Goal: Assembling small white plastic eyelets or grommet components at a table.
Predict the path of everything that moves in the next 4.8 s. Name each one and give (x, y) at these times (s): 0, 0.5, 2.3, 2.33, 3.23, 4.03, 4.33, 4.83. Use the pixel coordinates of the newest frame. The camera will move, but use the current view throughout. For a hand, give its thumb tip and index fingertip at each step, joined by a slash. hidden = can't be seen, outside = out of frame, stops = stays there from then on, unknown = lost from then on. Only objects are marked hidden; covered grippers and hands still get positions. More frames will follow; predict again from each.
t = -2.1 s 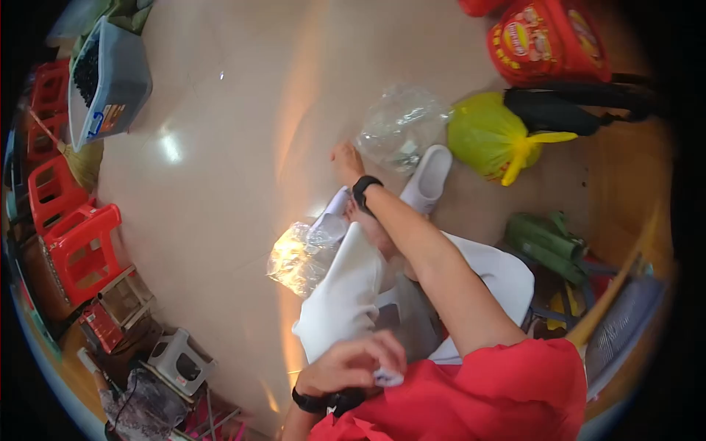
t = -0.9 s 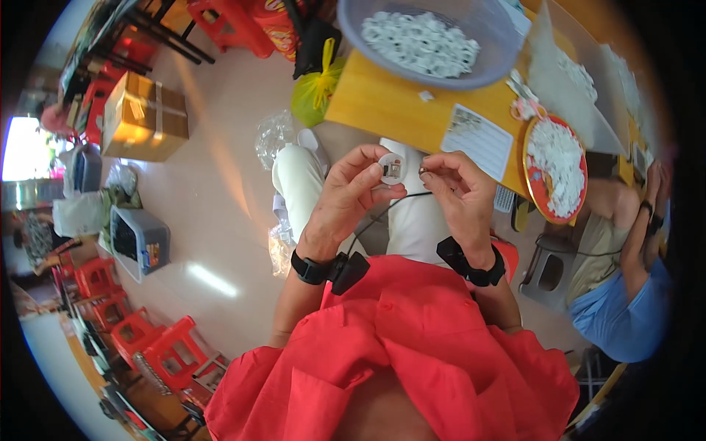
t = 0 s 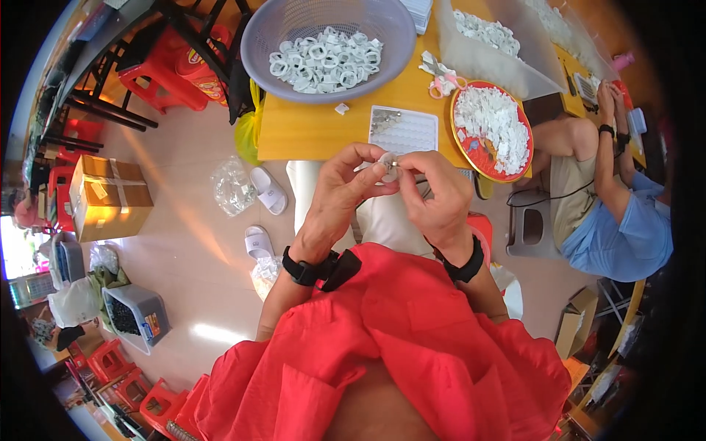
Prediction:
white round plastic housing: (387, 166) (356, 159) (394, 181) (394, 181) (321, 179) (331, 175) (345, 176) (347, 183)
small white plastic cover: (342, 108) (342, 108) (342, 108) (342, 108) (344, 106) (352, 151) (353, 172) (348, 186)
silver button cell battery: (395, 164) (359, 157) (395, 182) (395, 182) (321, 180) (331, 176) (344, 177) hidden
left hand: (379, 165)/(385, 157) (351, 161)/(355, 151) (382, 174)/(394, 173) (382, 174)/(394, 173) (305, 178)/(314, 171) (314, 173)/(325, 164) (328, 171)/(342, 164) (335, 176)/(348, 167)
right hand: (409, 170)/(407, 162) (376, 164)/(370, 155) (403, 179)/(408, 167) (402, 180)/(407, 167) (345, 119)/(341, 106) (355, 157)/(351, 144) (364, 173)/(359, 161) (359, 181)/(355, 174)

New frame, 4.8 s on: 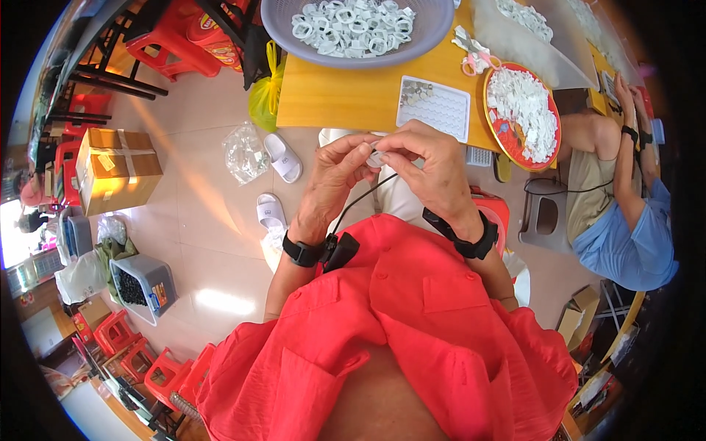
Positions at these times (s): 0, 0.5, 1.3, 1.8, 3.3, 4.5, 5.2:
white round plastic housing: (374, 155) (377, 160) (387, 151) (388, 152) (399, 149) (400, 147) (392, 74)
small white plastic cover: (376, 159) (376, 163) (388, 151) hidden hidden hidden hidden
left hand: (361, 147)/(375, 138) (366, 148)/(379, 138) (382, 152)/(387, 142) (386, 152)/(385, 144) (391, 161)/(396, 133) (388, 152)/(395, 142) (370, 148)/(364, 123)
right hand: (388, 154)/(384, 146) (390, 153)/(386, 147) (394, 151)/(395, 147) (391, 153)/(395, 150) (406, 160)/(408, 141) (405, 155)/(411, 146) (405, 89)/(404, 81)

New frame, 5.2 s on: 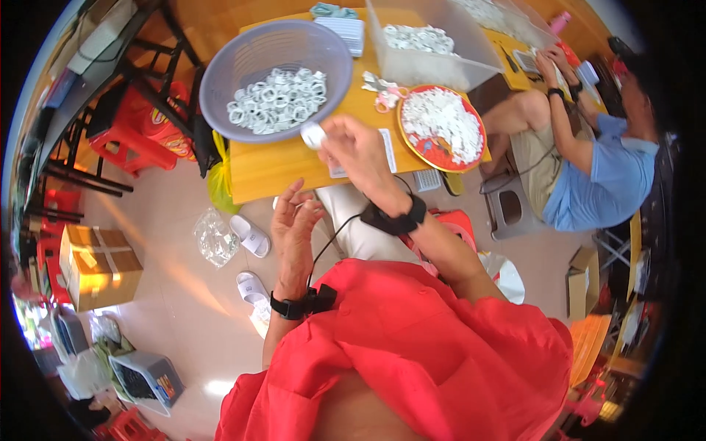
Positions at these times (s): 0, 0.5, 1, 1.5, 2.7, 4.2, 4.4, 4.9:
left hand: (312, 203)/(303, 183) (314, 207)/(315, 197) (321, 208)/(323, 200) (319, 208)/(321, 202) outside (222, 272)/(256, 234) (229, 264)/(259, 230) (228, 234)/(253, 209)
right hand: (326, 145)/(324, 138) (413, 139)/(411, 136) (368, 141)/(365, 137) (362, 151)/(361, 149) (326, 75)/(329, 74) (279, 51)/(271, 50) (299, 64)/(293, 64) (310, 96)/(303, 96)

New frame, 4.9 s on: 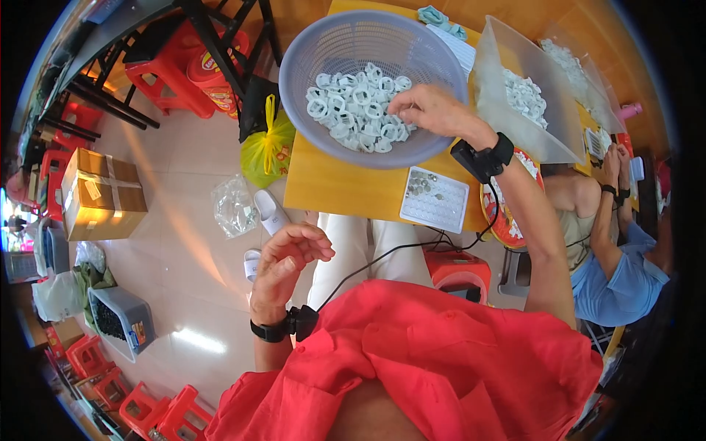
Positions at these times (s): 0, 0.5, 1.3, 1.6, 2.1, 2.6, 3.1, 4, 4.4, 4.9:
white round plastic housing: hidden (383, 146) (387, 143) (384, 127) hidden hidden hidden hidden hidden hidden
white round plastic housing: hidden hidden hidden hidden hidden hidden hidden (396, 138) (403, 200) (360, 213)
left hand: (287, 268)/(316, 236) (295, 242)/(321, 218) unknown
right hand: (404, 116)/(395, 112) (395, 135)/(385, 130) (393, 138)/(392, 135) (394, 122)/(392, 123) (428, 86)/(422, 78) (428, 102)/(417, 97) (429, 111)/(420, 100) (408, 145)/(388, 134) (413, 213)/(401, 191) (454, 145)/(453, 120)

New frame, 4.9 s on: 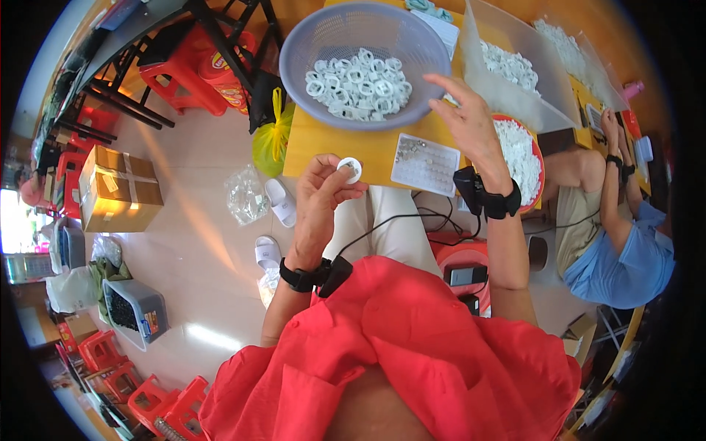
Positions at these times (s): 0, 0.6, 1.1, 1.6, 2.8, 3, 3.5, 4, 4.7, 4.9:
white round plastic housing: (349, 170) (349, 196) (361, 190) (373, 190) (380, 197) (381, 194) (384, 194) (373, 193) stops
silver button cell battery: hidden hidden hidden (398, 180) (381, 200) (385, 196) (386, 196) (375, 194) (370, 194) (369, 195)
left hand: (345, 168)/(343, 163) (340, 191)/(341, 188) (342, 183)/(352, 181) (356, 187)/(364, 179) (368, 196)/(377, 185) (366, 193)/(376, 181) (368, 196)/(376, 183) (361, 195)/(367, 185) (355, 193)/(362, 182) (354, 195)/(362, 183)
right hand: (432, 104)/(429, 82) (443, 184)/(444, 176) (430, 161)/(433, 158) (404, 185)/(405, 178) (390, 204)/(388, 200) (398, 204)/(394, 199) (401, 208)/(396, 198) (403, 205)/(399, 186) (422, 145)/(424, 141) (422, 143)/(423, 141)

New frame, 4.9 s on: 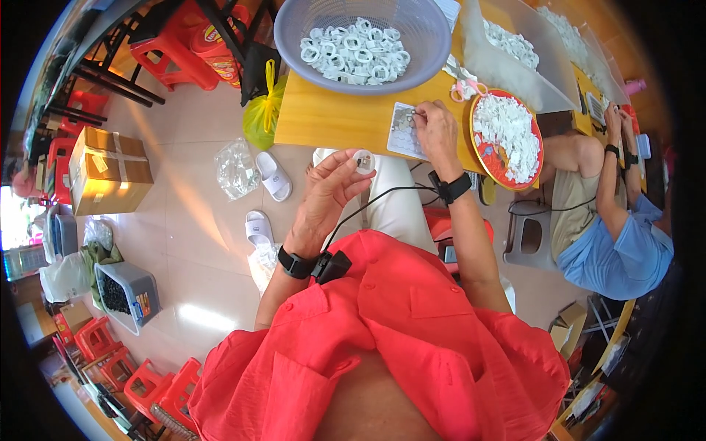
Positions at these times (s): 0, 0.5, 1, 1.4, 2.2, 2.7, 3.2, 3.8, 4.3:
white round plastic housing: (363, 162) (364, 165) (371, 166) (376, 168) (376, 171) (379, 168) (382, 172) (395, 175) (382, 177)
silver button cell battery: hidden (419, 121) (392, 156) (381, 165) (379, 175) (382, 169) (384, 173) hidden hidden
left hand: (349, 163)/(357, 152) (349, 166)/(356, 154) (356, 167)/(362, 155) (363, 172)/(369, 158) (368, 177)/(371, 165) (372, 175)/(376, 161) (375, 177)/(381, 163) (383, 177)/(392, 165) (369, 179)/(376, 165)
right hand: (419, 115)/(421, 113) (420, 124)/(418, 124) (398, 161)/(395, 152) (389, 167)/(389, 161) (389, 177)/(389, 173) (392, 174)/(391, 167) (389, 175)/(392, 170) (397, 178)/(400, 165) (458, 165)/(458, 157)

